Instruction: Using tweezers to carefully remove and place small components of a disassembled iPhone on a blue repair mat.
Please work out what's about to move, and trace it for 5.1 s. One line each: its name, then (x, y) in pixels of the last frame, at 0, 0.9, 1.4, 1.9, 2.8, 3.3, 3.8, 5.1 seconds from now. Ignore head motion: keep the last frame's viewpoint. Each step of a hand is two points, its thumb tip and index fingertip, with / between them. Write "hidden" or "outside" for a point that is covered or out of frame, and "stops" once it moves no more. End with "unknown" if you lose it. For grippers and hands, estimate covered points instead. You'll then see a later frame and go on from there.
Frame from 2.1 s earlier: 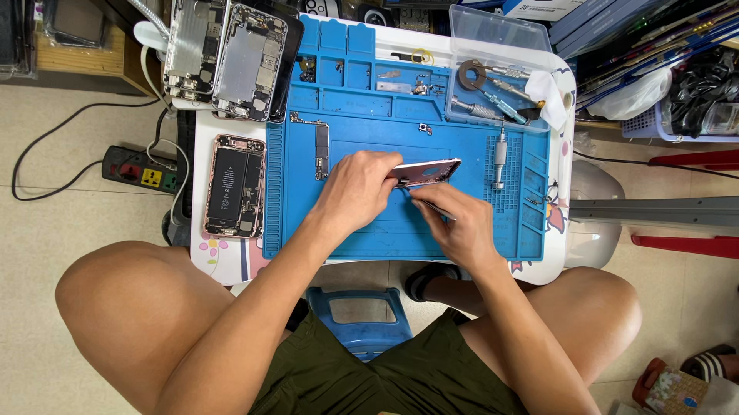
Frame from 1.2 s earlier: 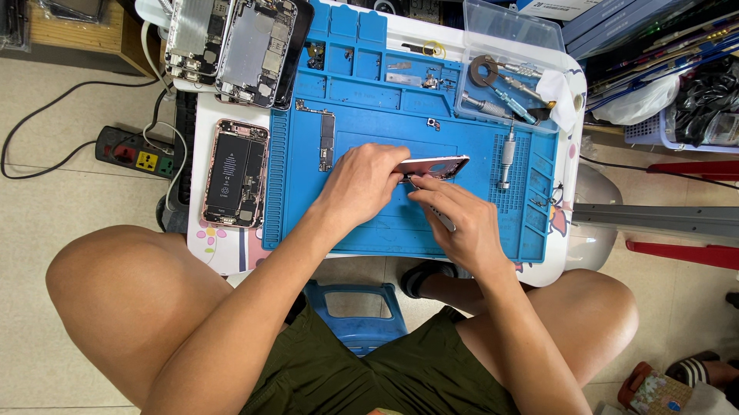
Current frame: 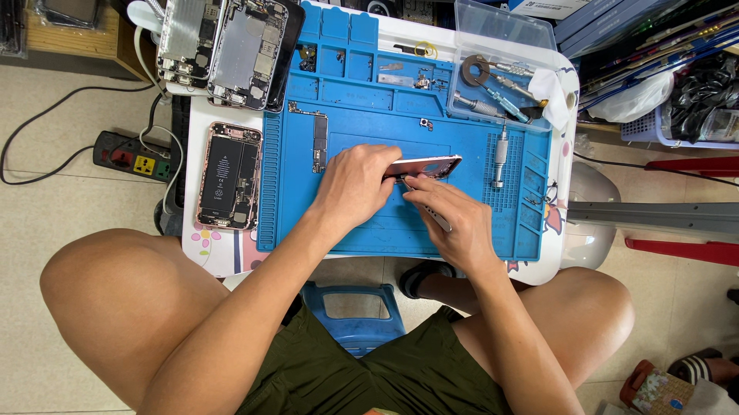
metal tweezers: (438, 218) (436, 202) (436, 202) (440, 203) (430, 219) (429, 221) (440, 199) (435, 196)
left hand: (385, 178)/(394, 173) (386, 179)/(399, 165) (380, 179)/(398, 166) (382, 176)/(396, 171) (382, 177)/(402, 159) (381, 177)/(400, 161) (384, 178)/(403, 155) (384, 178)/(400, 165)
right hand: (415, 201)/(403, 198) (419, 194)/(410, 188) (419, 194)/(410, 187) (424, 197)/(414, 191) (417, 212)/(404, 210) (415, 212)/(403, 211) (425, 196)/(419, 189) (420, 193)/(413, 184)

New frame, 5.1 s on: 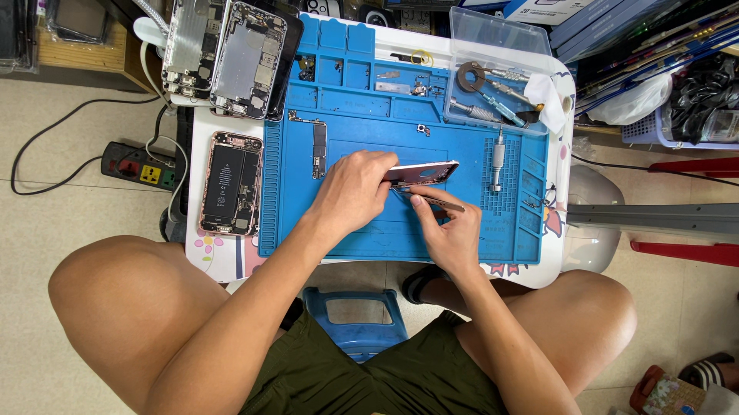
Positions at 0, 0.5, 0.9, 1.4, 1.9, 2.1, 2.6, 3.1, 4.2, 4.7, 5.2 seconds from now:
metal tweezers: (432, 199) (424, 206) (419, 203) (418, 202) (422, 204) (424, 212) (425, 217) (425, 218) (432, 212) (441, 209) (443, 213)
right hand: (417, 196)/(410, 188) (408, 201)/(403, 193) (406, 198)/(398, 192) (406, 198)/(398, 193) (411, 200)/(402, 196) (416, 209)/(407, 205) (414, 211)/(407, 206) (413, 212)/(405, 206) (419, 208)/(413, 203) (429, 205)/(420, 199) (429, 208)/(421, 201)

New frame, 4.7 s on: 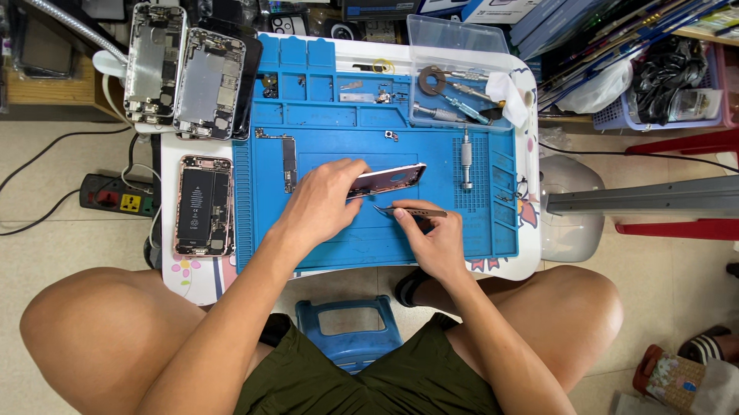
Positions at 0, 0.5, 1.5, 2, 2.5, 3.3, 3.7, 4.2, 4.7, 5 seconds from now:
metal tweezers: (413, 212) (415, 216) (407, 229) (408, 220) (402, 205) (401, 203) (402, 204) (400, 199) (397, 197) (410, 207)
left hand: (356, 202)/(366, 175) (358, 198)/(367, 175) (362, 188)/(361, 189) (359, 188)/(364, 186) (359, 187)/(364, 185) (360, 188)/(371, 175) stops
right hand: (402, 209)/(392, 205) (401, 213)/(393, 206) (393, 221)/(380, 217) (396, 218)/(385, 214) (390, 203)/(381, 197) (390, 201)/(379, 195) (390, 203)/(381, 197) (388, 196)/(381, 194) (388, 196)/(379, 191) (396, 202)/(390, 200)

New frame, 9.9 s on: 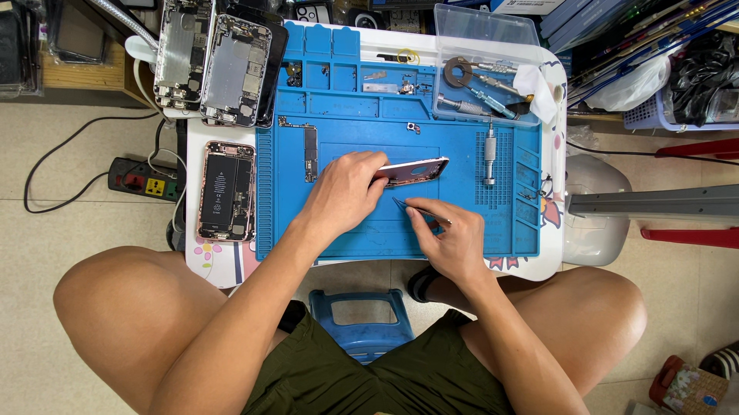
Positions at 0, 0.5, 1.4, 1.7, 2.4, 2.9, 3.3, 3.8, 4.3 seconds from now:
metal tweezers: (424, 212) (431, 209) (430, 187) (429, 187) (430, 187) (430, 215) (445, 206) (445, 232) (445, 232)
silver precision screwdriver: (490, 154) (490, 154) (490, 154) (490, 154) (490, 154) (490, 154) (490, 154) (490, 154) (509, 156)
right hand: (413, 207)/(407, 204) (415, 207)/(409, 202) (411, 184)/(413, 180) (411, 184)/(413, 180) (410, 185)/(412, 180) (417, 212)/(405, 204) (454, 224)/(437, 207) (490, 175)/(494, 163) (518, 163)/(520, 158)

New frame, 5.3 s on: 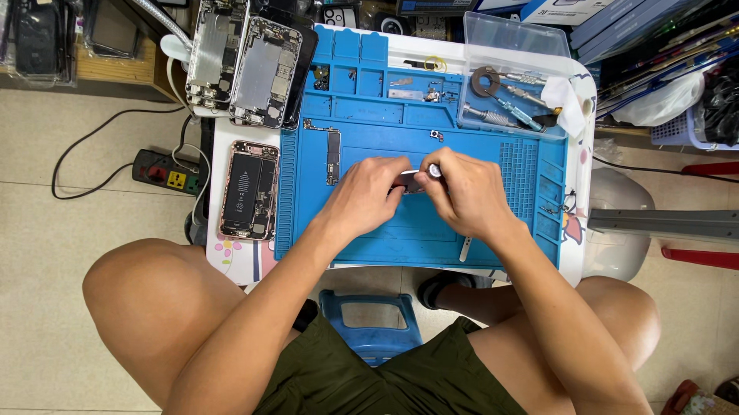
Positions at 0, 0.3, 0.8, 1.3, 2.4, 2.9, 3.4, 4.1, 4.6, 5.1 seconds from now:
left hand: (396, 188)/(413, 165) (395, 188)/(414, 165) (395, 187)/(414, 163) (395, 188)/(413, 164) (394, 189)/(401, 187) (392, 187)/(395, 194) (395, 189)/(396, 194) (392, 187)/(395, 196) (394, 186)/(401, 189) (397, 188)/(407, 181)
right hand: (422, 170)/(426, 175) (420, 170)/(423, 175) (418, 170)/(421, 176) (417, 170)/(420, 176) (411, 164)/(405, 165) (410, 167)/(402, 163) (406, 165)/(406, 164) (407, 166)/(406, 162) (408, 168)/(405, 167) (416, 169)/(413, 168)

